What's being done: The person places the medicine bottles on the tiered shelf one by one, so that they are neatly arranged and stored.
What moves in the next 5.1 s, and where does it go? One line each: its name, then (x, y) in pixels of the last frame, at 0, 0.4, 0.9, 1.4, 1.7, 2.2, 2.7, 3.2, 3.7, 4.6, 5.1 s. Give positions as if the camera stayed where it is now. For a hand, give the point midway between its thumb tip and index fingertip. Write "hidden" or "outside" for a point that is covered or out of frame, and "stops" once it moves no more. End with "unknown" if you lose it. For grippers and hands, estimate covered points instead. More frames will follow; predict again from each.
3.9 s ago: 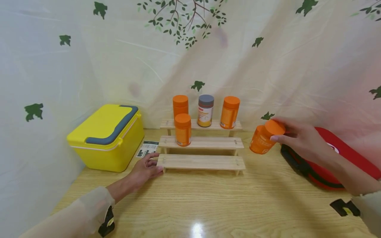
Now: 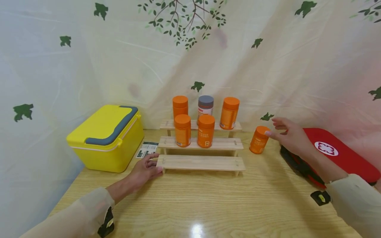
orange medicine bottle: (260, 140) (260, 140) (260, 141) (261, 140) (260, 142) (269, 145) (272, 135) (259, 131) (238, 132) (231, 134) (230, 135)
right hand: (268, 126) (268, 127) (260, 131) (259, 131) (260, 132) (267, 135) (271, 127) (259, 121) (237, 123) (229, 126) (229, 126)

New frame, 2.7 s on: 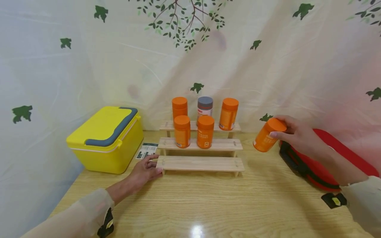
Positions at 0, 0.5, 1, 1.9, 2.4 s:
orange medicine bottle: (269, 135) (257, 130) (236, 132) (230, 134) (229, 135)
right hand: (269, 128) (258, 122) (236, 124) (228, 127) (228, 127)

